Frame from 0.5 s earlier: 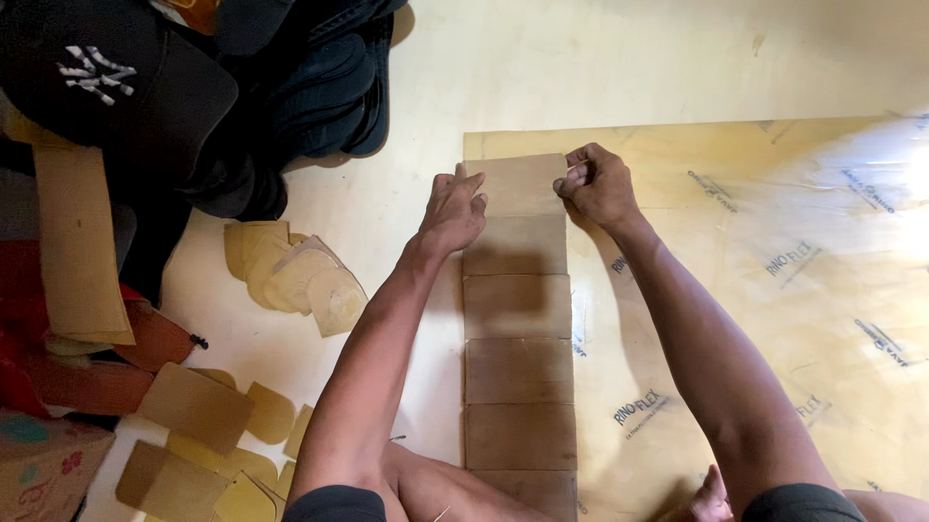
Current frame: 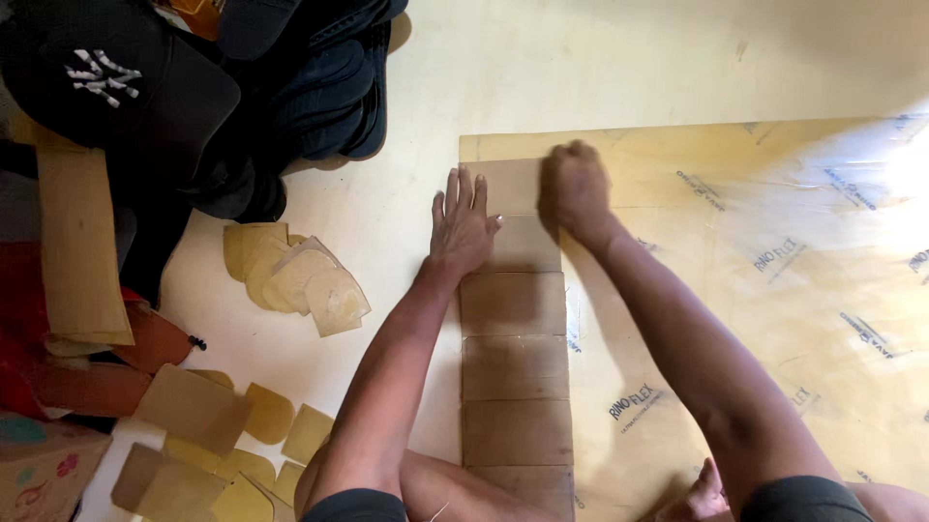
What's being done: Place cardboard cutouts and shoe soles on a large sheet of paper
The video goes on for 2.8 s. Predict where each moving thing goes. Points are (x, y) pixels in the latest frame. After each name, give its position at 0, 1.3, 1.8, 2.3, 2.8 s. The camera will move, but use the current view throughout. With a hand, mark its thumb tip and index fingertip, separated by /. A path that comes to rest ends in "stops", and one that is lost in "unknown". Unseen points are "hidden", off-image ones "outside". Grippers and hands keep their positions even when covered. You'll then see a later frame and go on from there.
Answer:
brown rectangular cardboard cutout: (509, 187) (577, 320) stops
left hand: (499, 213)/(482, 179) (500, 347)/(479, 303) (492, 387)/(466, 368) (479, 363)/(468, 350) (470, 337)/(455, 320)
right hand: (549, 184)/(548, 167) (496, 437)/(505, 369) (529, 473)/(528, 444) (510, 483)/(511, 431) (522, 454)/(520, 429)

